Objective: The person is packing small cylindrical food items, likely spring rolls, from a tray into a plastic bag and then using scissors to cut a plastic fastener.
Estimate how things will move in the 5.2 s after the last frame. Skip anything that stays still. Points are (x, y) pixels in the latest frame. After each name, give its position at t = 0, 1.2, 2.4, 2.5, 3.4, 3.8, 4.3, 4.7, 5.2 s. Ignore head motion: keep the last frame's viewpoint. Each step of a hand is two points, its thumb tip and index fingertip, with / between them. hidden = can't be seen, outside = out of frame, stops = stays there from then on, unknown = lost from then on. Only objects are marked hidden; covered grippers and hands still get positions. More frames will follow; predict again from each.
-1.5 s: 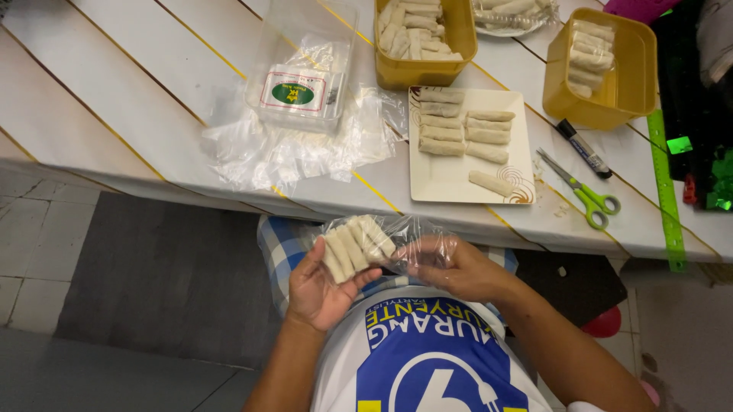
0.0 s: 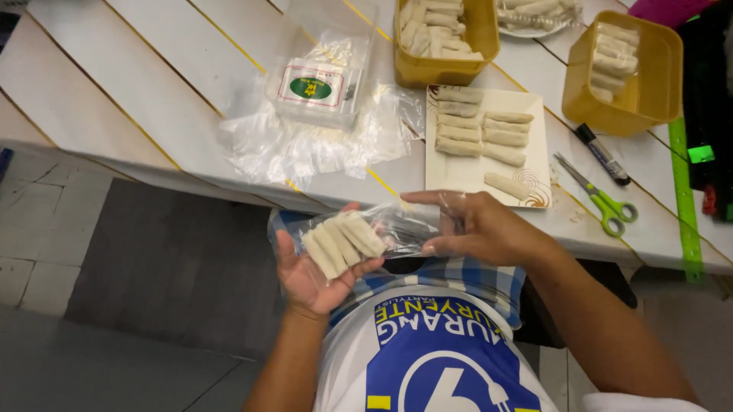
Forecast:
clear plastic bag of spring rolls: (362, 238) (357, 245) (373, 233) (374, 233) (376, 227) (392, 203) (394, 206) stops
single pale spring roll: (507, 185) (507, 185) (494, 226) (487, 232) (443, 201) (456, 187) (453, 187) (455, 190) (448, 193)
left hand: (274, 234)/(351, 205) (281, 241)/(346, 220) (301, 224)/(362, 206) (301, 225)/(363, 207) (302, 219)/(366, 198) (313, 193)/(377, 173) (323, 196)/(379, 180) (333, 202)/(386, 186) (330, 202)/(383, 190)
right hand: (429, 251)/(406, 200) (434, 259)/(417, 240) (493, 238)/(488, 217) (487, 245)/(480, 224) (444, 210)/(451, 196) (473, 188)/(475, 176) (464, 191)/(467, 181) (446, 201)/(461, 192) (455, 188)/(460, 194)

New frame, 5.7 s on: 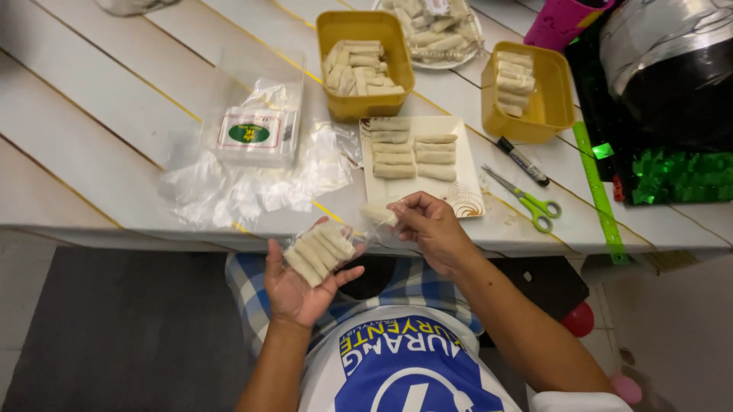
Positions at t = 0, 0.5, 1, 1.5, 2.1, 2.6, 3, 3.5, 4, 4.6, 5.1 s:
clear plastic bag of spring rolls: (334, 243) (331, 245) (329, 249) (319, 248) (320, 242) (322, 244) (318, 243) (320, 241) (318, 236) (328, 248) (320, 241)
single pale spring roll: (381, 216) (372, 216) (360, 221) (340, 228) (335, 222) (345, 226) (342, 227) (335, 230) (339, 221) (349, 232) (343, 228)
left hand: (267, 244)/(323, 219) (262, 247)/(320, 221) (265, 252)/(322, 227) (261, 249)/(320, 223) (267, 247)/(324, 226) (265, 244)/(326, 217) (261, 244)/(326, 217) (269, 244)/(330, 222) (257, 243)/(314, 217) (256, 242)/(325, 226) (250, 242)/(317, 222)
right hand: (395, 207)/(397, 206) (389, 203)/(390, 204) (364, 210)/(364, 206) (341, 216)/(337, 211) (343, 215)/(337, 211) (350, 206)/(343, 206) (351, 210)/(345, 213) (355, 220)/(344, 223) (357, 240)/(352, 195) (352, 257)/(363, 206) (364, 246)/(364, 202)

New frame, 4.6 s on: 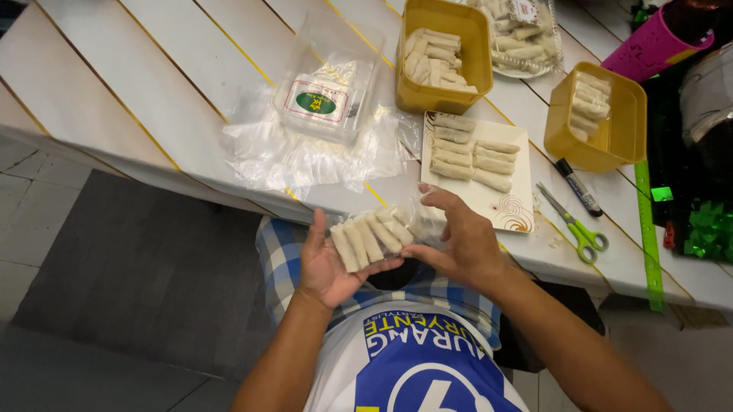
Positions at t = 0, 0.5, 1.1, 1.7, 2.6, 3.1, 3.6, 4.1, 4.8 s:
clear plastic bag of spring rolls: (383, 235) (376, 226) (380, 233) (404, 235) (417, 250) (406, 256) (415, 247) (416, 208) (413, 228)
single pale spring roll: (407, 223) (401, 218) (403, 223) (412, 224) (423, 230) (408, 241) (420, 235) (425, 205) (433, 230)
left hand: (313, 213)/(380, 212) (307, 212)/(372, 206) (314, 225)/(378, 208) (344, 212)/(412, 214) (359, 212)/(428, 199) (351, 215)/(430, 217) (336, 221)/(420, 215) (384, 228)/(380, 202) (402, 243)/(394, 203)
right hand: (405, 248)/(428, 200) (419, 239)/(431, 197) (422, 239)/(417, 196) (463, 213)/(431, 169) (444, 193)/(436, 171) (457, 189)/(449, 179) (475, 192)/(468, 164) (479, 189)/(477, 169) (462, 217)/(462, 195)

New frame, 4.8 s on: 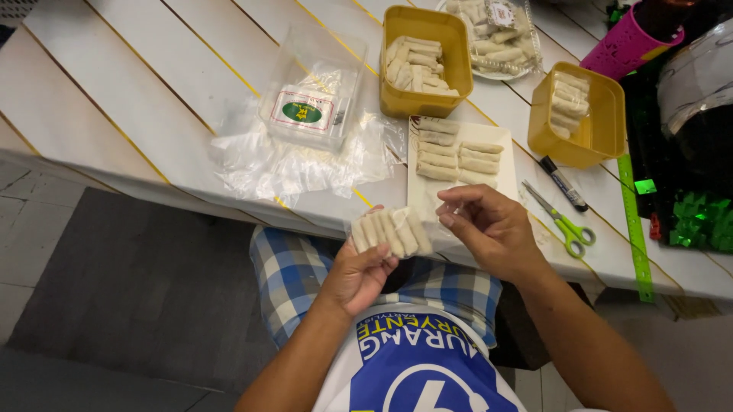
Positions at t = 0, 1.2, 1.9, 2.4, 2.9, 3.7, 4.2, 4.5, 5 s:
clear plastic bag of spring rolls: (399, 230) (411, 224) (421, 225) (412, 203) (414, 192) (404, 213) (411, 222) (413, 219) (434, 200)
single pale spring roll: (418, 231) (419, 214) hidden hidden hidden (390, 203) (399, 213) hidden hidden
left hand: (389, 246)/(381, 207) (329, 227)/(394, 210) (441, 222)/(446, 196) (441, 176)/(439, 172) (436, 139)/(428, 143) (365, 159)/(366, 167) (386, 159)/(385, 169) (445, 173)/(438, 182) (478, 149)/(468, 154)
right hand: (445, 217)/(443, 196) (469, 162)/(469, 146) (462, 165)/(457, 144) (428, 198)/(434, 184) (406, 244)/(410, 183) (421, 238)/(418, 204) (418, 232)/(419, 213) (419, 241)/(424, 209) (443, 195)/(435, 190)

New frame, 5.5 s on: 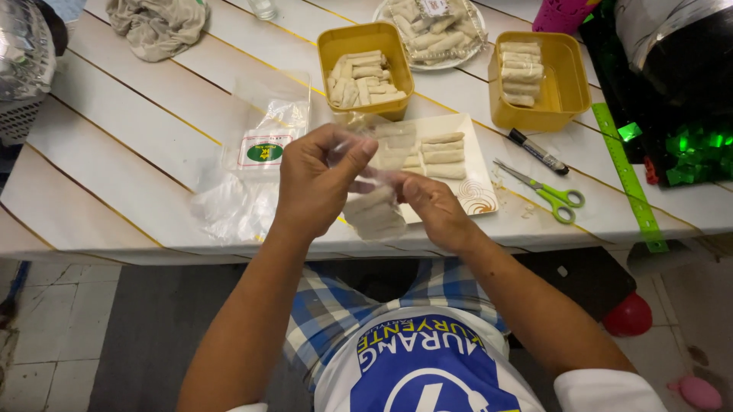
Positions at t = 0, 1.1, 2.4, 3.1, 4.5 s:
clear plastic bag of spring rolls: (373, 197) (377, 194) (370, 201) (363, 212) (337, 225)
single pale spring roll: hidden (377, 178) (374, 191) (367, 200) (341, 219)
left hand: (375, 141)/(369, 149) (367, 230)/(356, 204) (342, 223)/(340, 198) (323, 228)/(341, 198) (292, 239)/(323, 208)
right hand: (404, 179)/(374, 180) (392, 136)/(371, 151) (400, 165)/(379, 165) (384, 165)/(366, 174) (393, 164)/(379, 146)

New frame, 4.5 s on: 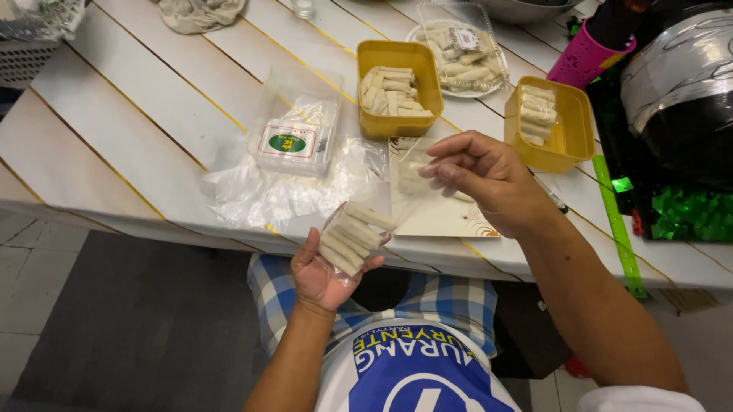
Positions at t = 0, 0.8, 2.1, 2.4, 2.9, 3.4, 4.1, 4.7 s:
clear plastic bag of spring rolls: (366, 222) (365, 233) (384, 190) (390, 189) (396, 185) (410, 158) (388, 168) (377, 175)
single pale spring roll: (371, 216) (373, 218) (385, 179) (390, 177) (395, 183) hidden hidden hidden
left hand: (313, 230)/(346, 204) (316, 230)/(348, 206) (345, 209)/(380, 191) (347, 206)/(385, 189) (364, 203)/(379, 190) (418, 155)/(417, 122) (407, 129)/(395, 138) (381, 147)/(375, 152)
right hand: (441, 171)/(430, 152) (423, 215)/(417, 174) (435, 105)/(439, 108) (439, 97)/(442, 101) (431, 102)/(431, 105) (430, 81)/(431, 85) (416, 129)/(428, 102) (410, 138)/(415, 130)

